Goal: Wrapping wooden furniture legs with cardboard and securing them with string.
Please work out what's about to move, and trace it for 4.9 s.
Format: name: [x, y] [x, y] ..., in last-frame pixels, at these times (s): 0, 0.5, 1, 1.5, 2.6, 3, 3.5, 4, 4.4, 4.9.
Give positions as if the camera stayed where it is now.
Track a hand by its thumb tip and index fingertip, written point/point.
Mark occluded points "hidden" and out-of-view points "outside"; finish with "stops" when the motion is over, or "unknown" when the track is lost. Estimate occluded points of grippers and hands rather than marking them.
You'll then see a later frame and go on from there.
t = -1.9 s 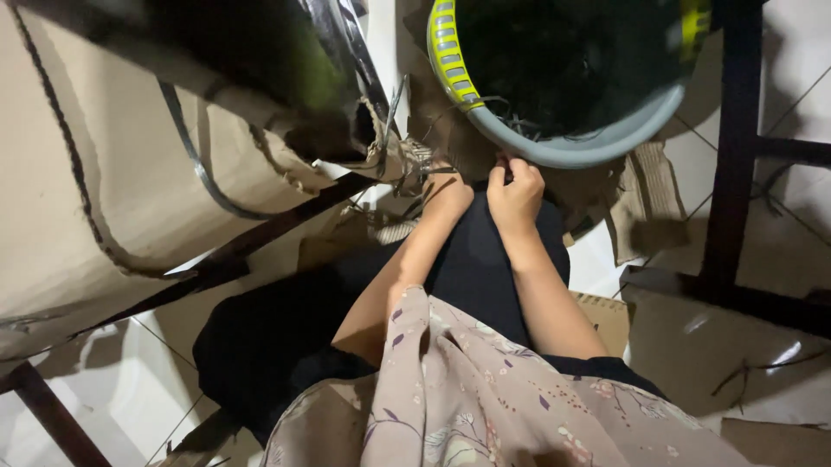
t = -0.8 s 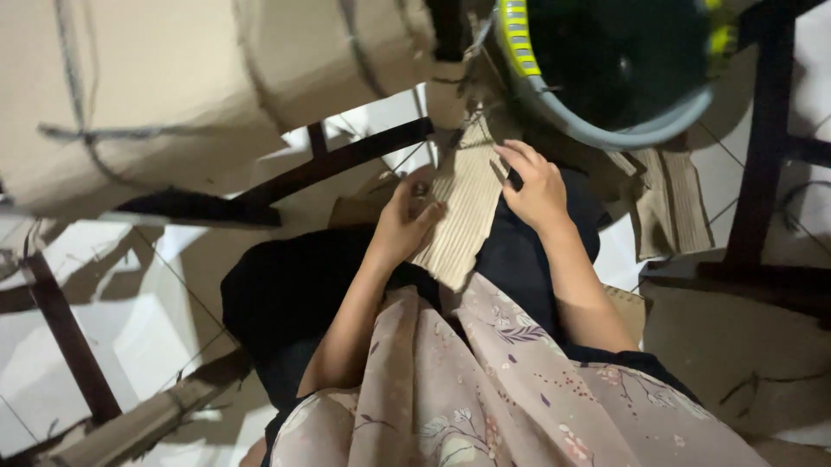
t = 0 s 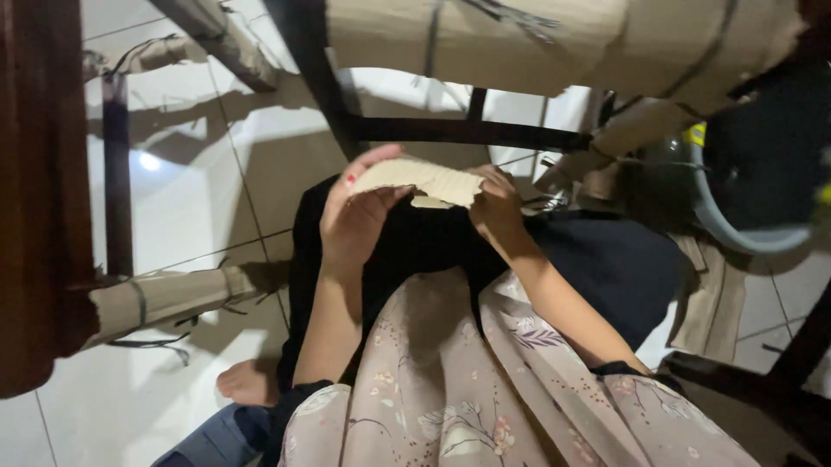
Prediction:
corrugated cardboard piece: [418, 182] [362, 120] [332, 122] [338, 92] [347, 110] stops
black plastic string: hidden hidden hidden hidden hidden hidden [523, 194] [476, 186] [427, 171] [393, 158]
left hand: [350, 179]/[395, 147] [321, 105]/[311, 91] [315, 132]/[273, 101] [363, 77]/[264, 46] [520, 277]/[536, 261] [511, 269]/[526, 258] [490, 235]/[492, 219] [487, 204]/[482, 200] [427, 166]/[422, 171] [363, 119]/[362, 116]
right hand: [475, 184]/[464, 190] [364, 155]/[380, 160] [369, 149]/[385, 163] [370, 152]/[385, 176] [587, 225]/[587, 218] [543, 216]/[544, 210] [522, 196]/[519, 198] [489, 220]/[490, 202] [446, 181]/[440, 173] [430, 179]/[420, 191]

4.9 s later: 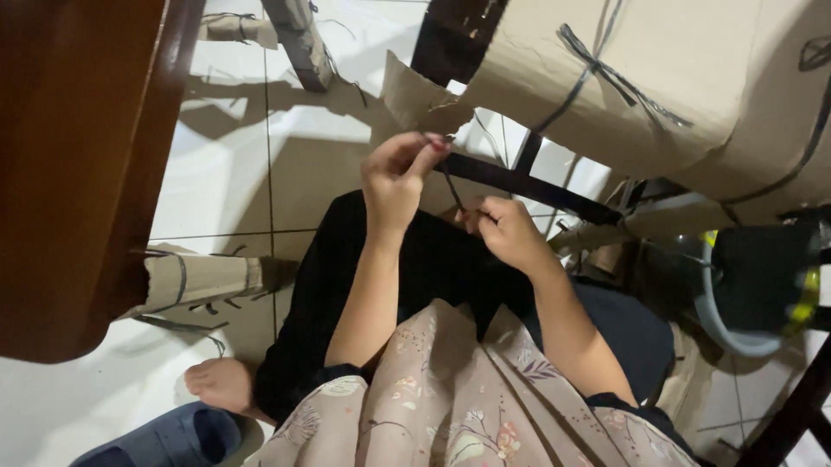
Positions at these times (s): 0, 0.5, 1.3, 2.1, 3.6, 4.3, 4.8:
corrugated cardboard piece: [418, 110] [418, 110] [421, 109] [424, 117] [406, 113] [400, 92] [387, 94]
black plastic string: [452, 187] [458, 152] [531, 187] [452, 159] [434, 115] [447, 126] [443, 127]
left hand: [440, 144]/[442, 142] [456, 139]/[449, 137] [443, 129]/[395, 106] [440, 125]/[400, 102] [423, 124]/[407, 114] [438, 122]/[435, 117] [432, 126]/[440, 125]
right hand: [475, 214]/[463, 223] [435, 181]/[438, 170] [543, 207]/[539, 204] [466, 109]/[470, 125] [434, 128]/[444, 119] [456, 154]/[450, 168] [419, 148]/[426, 132]

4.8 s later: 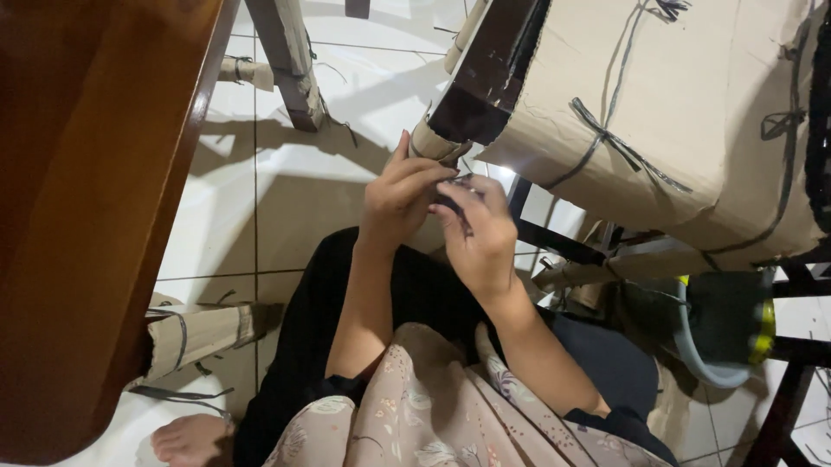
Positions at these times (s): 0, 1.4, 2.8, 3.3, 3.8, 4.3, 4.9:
black plastic string: [457, 179] [439, 172] [429, 171] [423, 172] [424, 173] [416, 175] [423, 165]
left hand: [443, 176]/[453, 176] [424, 158]/[428, 154] [435, 182]/[424, 185] [433, 178]/[417, 182] [423, 180]/[418, 170] [409, 176]/[407, 176] [404, 142]/[406, 151]
right hand: [435, 199]/[442, 184] [445, 182]/[437, 190] [435, 170]/[447, 189] [424, 177]/[445, 188] [427, 172]/[442, 189] [427, 196]/[430, 194] [429, 188]/[432, 194]

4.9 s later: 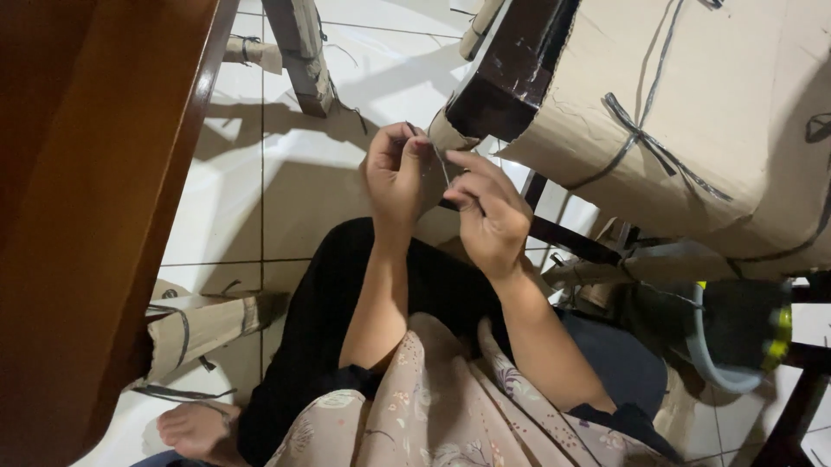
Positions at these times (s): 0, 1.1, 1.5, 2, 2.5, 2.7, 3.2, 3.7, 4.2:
black plastic string: [438, 158] [450, 170] [446, 160] [444, 158] [437, 152] [437, 151] [440, 151] [434, 148] [434, 155]
left hand: [418, 133]/[420, 142] [456, 179]/[444, 176] [439, 150]/[439, 161] [446, 173]/[453, 171] [443, 159]/[441, 163] [438, 154]/[439, 156] [441, 171]/[425, 151] [435, 169]/[414, 179] [430, 168]/[389, 125]
right hand: [445, 184]/[447, 190] [445, 184]/[455, 190] [443, 195]/[436, 201] [444, 165]/[451, 164] [472, 197]/[441, 172] [470, 211]/[445, 168] [449, 161]/[447, 160] [446, 164]/[441, 160] [443, 170]/[438, 167]

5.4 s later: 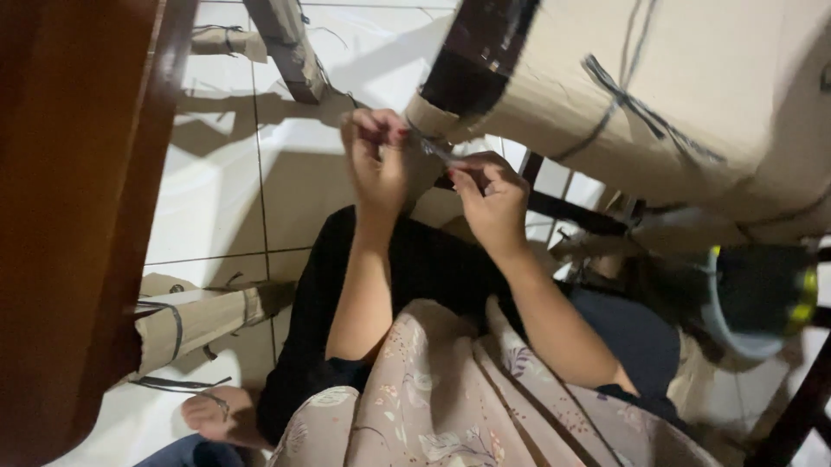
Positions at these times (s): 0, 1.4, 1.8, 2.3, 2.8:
black plastic string: hidden hidden [551, 269] [521, 296] [520, 256]
left hand: [399, 124]/[376, 134] [507, 316]/[528, 297] [505, 316]/[527, 293] [527, 282]/[529, 293] [516, 253]/[536, 255]
right hand: [454, 168]/[457, 165] [566, 272]/[567, 274] [542, 274]/[544, 271] [512, 317]/[518, 313] [505, 285]/[522, 259]

